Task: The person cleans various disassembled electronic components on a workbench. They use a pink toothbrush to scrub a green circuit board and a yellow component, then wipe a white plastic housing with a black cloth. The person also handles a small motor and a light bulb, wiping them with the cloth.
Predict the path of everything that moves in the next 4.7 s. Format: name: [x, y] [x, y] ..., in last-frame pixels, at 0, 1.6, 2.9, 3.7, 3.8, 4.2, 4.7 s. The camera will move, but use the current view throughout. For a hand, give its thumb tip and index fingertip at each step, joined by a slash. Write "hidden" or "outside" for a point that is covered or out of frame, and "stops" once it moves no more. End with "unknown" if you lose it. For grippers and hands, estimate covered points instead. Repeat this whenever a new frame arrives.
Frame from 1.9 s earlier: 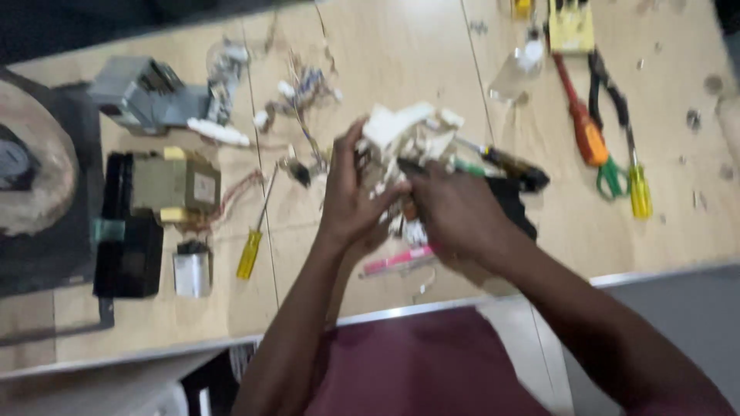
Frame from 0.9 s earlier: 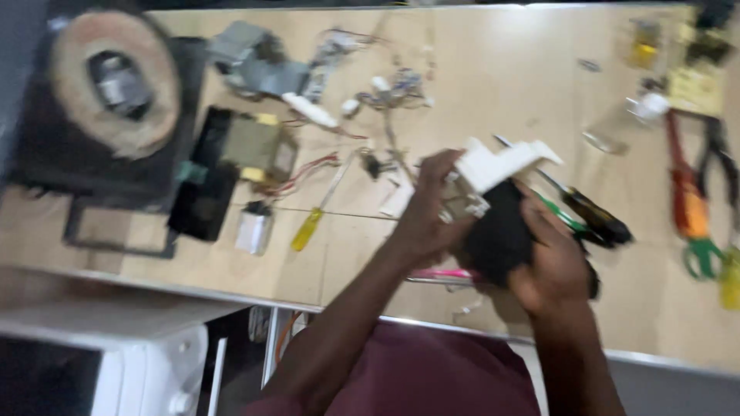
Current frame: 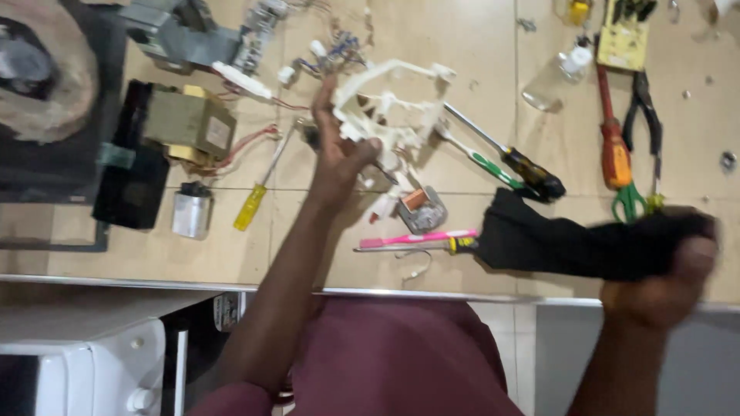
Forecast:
white plastic housing: [391, 106] [449, 133] [510, 151] stops
black cloth: [584, 240] [688, 247] stops
light bulb in black wired socket: [309, 134] [309, 134] [326, 123] [376, 122] [376, 122] [378, 117] [379, 125]
left hand: [377, 143]/[333, 80] [439, 145]/[429, 73] [339, 128]/[322, 118] [378, 160]/[331, 88] [384, 159]/[340, 87] [392, 143]/[358, 88] [394, 157]/[357, 102]
right hand: [706, 248]/[674, 226] [527, 178]/[582, 119] [543, 177]/[557, 145] [391, 112]/[383, 99] [394, 108]/[384, 98] [398, 108]/[384, 101] [400, 115]/[387, 97]

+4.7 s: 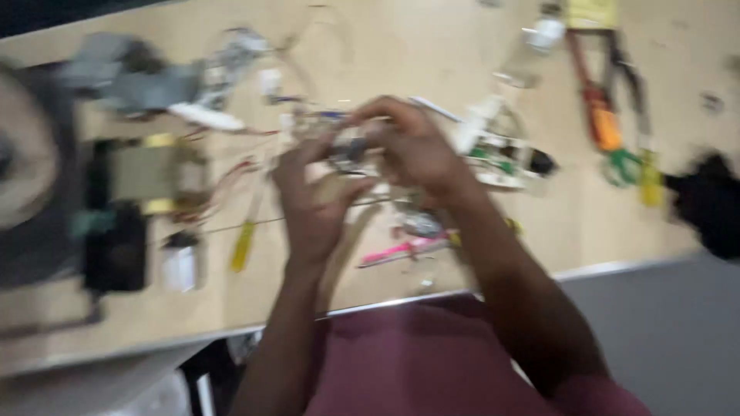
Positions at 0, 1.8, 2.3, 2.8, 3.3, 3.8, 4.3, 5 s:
black cloth: [708, 202] [711, 195] outside outside [553, 205] [565, 215] [590, 224] [590, 224]
light bulb in black wired socket: [353, 148] [313, 145] [343, 126] [328, 123] [320, 118] [332, 118] [340, 123] [325, 186]
left hand: [375, 179]/[325, 134] [365, 198]/[357, 159] [373, 153]/[339, 123] [361, 150]/[331, 117] [353, 148]/[332, 117] [359, 155]/[333, 111] [354, 162]/[320, 134] [276, 269]/[258, 258]
right hand: [371, 134]/[354, 118] outside outside outside [561, 247]/[565, 204] [574, 235]/[585, 212] [444, 266]/[440, 254] [456, 213]/[458, 202]

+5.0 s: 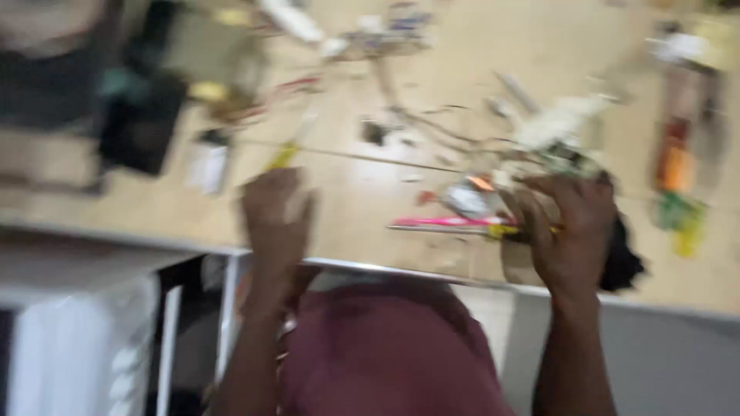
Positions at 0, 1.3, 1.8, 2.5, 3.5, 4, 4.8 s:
light bulb in black wired socket: [373, 131] [373, 131] [373, 131] [377, 113] [416, 106] [379, 123] [386, 116]
green and white toothbrush: hidden [594, 7] [527, 115] [567, 211] [444, 139] [387, 106] [481, 70]
left hand: [312, 193]/[300, 176] [497, 17]/[494, 14] [372, 57]/[372, 27] [400, 115]/[390, 99] [413, 106]/[392, 70] [395, 122]/[333, 56] [372, 102]/[391, 78]
right hand: [523, 195]/[525, 186] [535, 169]/[553, 121] [539, 139]/[522, 129] [589, 227]/[581, 200] [669, 226]/[674, 214] [379, 120]/[390, 96] [504, 73]/[499, 62]

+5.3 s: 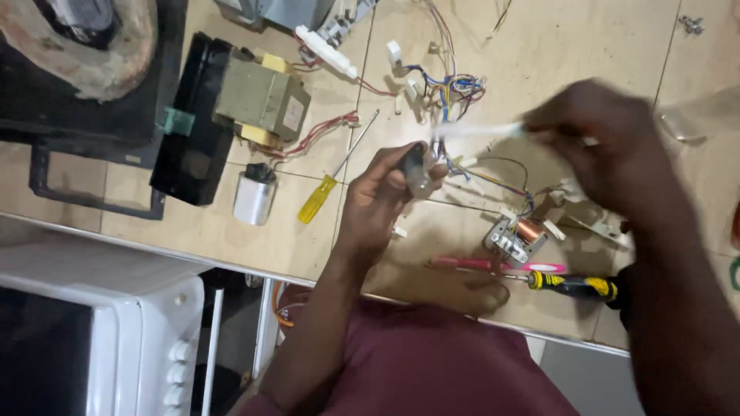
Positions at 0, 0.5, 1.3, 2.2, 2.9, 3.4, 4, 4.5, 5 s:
light bulb in black wired socket: [416, 171] [394, 145] [417, 147] [465, 125] [484, 143] [486, 146] [461, 143] [464, 146] [493, 147]
green and white toothbrush: [509, 129] [458, 172] hidden [477, 170] [491, 175] [480, 168] [545, 195] [567, 176] [583, 134]
left hand: [400, 178]/[422, 148] [392, 157]/[402, 132] [419, 181]/[418, 183] [462, 177]/[440, 99] [463, 165]/[461, 115] [468, 166]/[432, 96] [451, 159]/[404, 96] [454, 157]/[406, 93] [476, 188]/[443, 125]
right hand: [536, 133]/[530, 126] [479, 198]/[481, 194] [439, 194]/[446, 156] [514, 201]/[490, 174] [525, 189]/[508, 174] [523, 194]/[504, 176] [582, 251]/[565, 208] [582, 218]/[574, 188] [522, 140]/[520, 121]

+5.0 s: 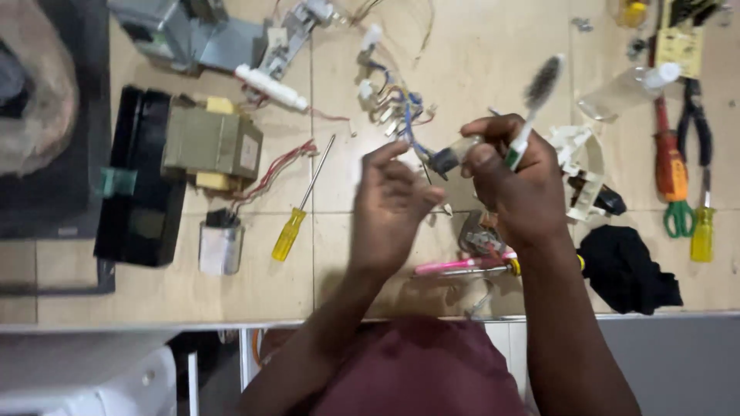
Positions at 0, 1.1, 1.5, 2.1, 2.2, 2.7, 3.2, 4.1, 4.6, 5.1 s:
light bulb in black wired socket: [451, 156] [458, 158] [460, 163] [465, 165] [473, 166] [485, 167] [490, 165] [457, 168] stops
green and white toothbrush: [525, 133] [498, 159] [490, 158] [556, 97] [521, 128] [523, 122] [538, 118] [499, 165] [548, 163] [515, 177]
left hand: [445, 196]/[401, 143] [459, 189]/[453, 151] [444, 185]/[463, 157] [443, 193]/[455, 161] [455, 193]/[466, 150] [474, 179]/[484, 157] [483, 218]/[448, 208] [459, 188]/[449, 177] [455, 183]/[441, 163] [456, 183]/[437, 157]
right hand: [475, 146]/[469, 129] [572, 156]/[519, 139] [564, 128]/[505, 130] [582, 92]/[562, 77] [499, 155]/[492, 152] [493, 146]/[494, 154] [504, 143]/[506, 155] [573, 209]/[518, 164] [597, 214]/[569, 165] [547, 193]/[541, 204]

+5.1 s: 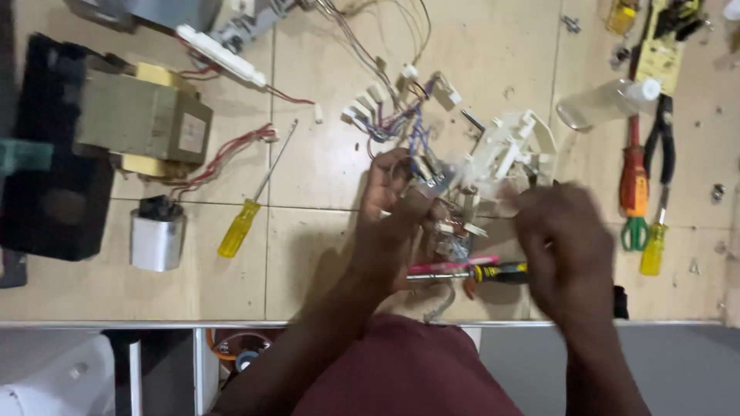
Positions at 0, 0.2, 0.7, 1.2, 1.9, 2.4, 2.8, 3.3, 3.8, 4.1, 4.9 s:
light bulb in black wired socket: [432, 178] [435, 177] [455, 179] [451, 185] [474, 168] [468, 169] [471, 173] [469, 154] [466, 154] [464, 158] [469, 162]
green and white toothbrush: [491, 191] [521, 168] [522, 158] [507, 143] [519, 126] [511, 194] [500, 193] [576, 163] [514, 177] [497, 178] [512, 171]
left hand: [429, 192]/[411, 159] [426, 196]/[409, 154] [438, 195]/[426, 154] [454, 294]/[420, 182] [463, 184]/[499, 137] [452, 193]/[482, 138] [476, 158]/[479, 162] [458, 136]/[468, 128] [458, 137]/[467, 135] [458, 140]/[466, 141] [462, 144]/[473, 144]
right hand: [523, 213]/[515, 222] [548, 196]/[528, 182] [530, 200]/[529, 152] [469, 172]/[469, 178] [496, 149]/[495, 162] [554, 197]/[539, 187] [534, 188]/[531, 184] [615, 173]/[611, 173] [559, 183]/[548, 179] [537, 169]/[524, 162] [555, 170]/[531, 151]

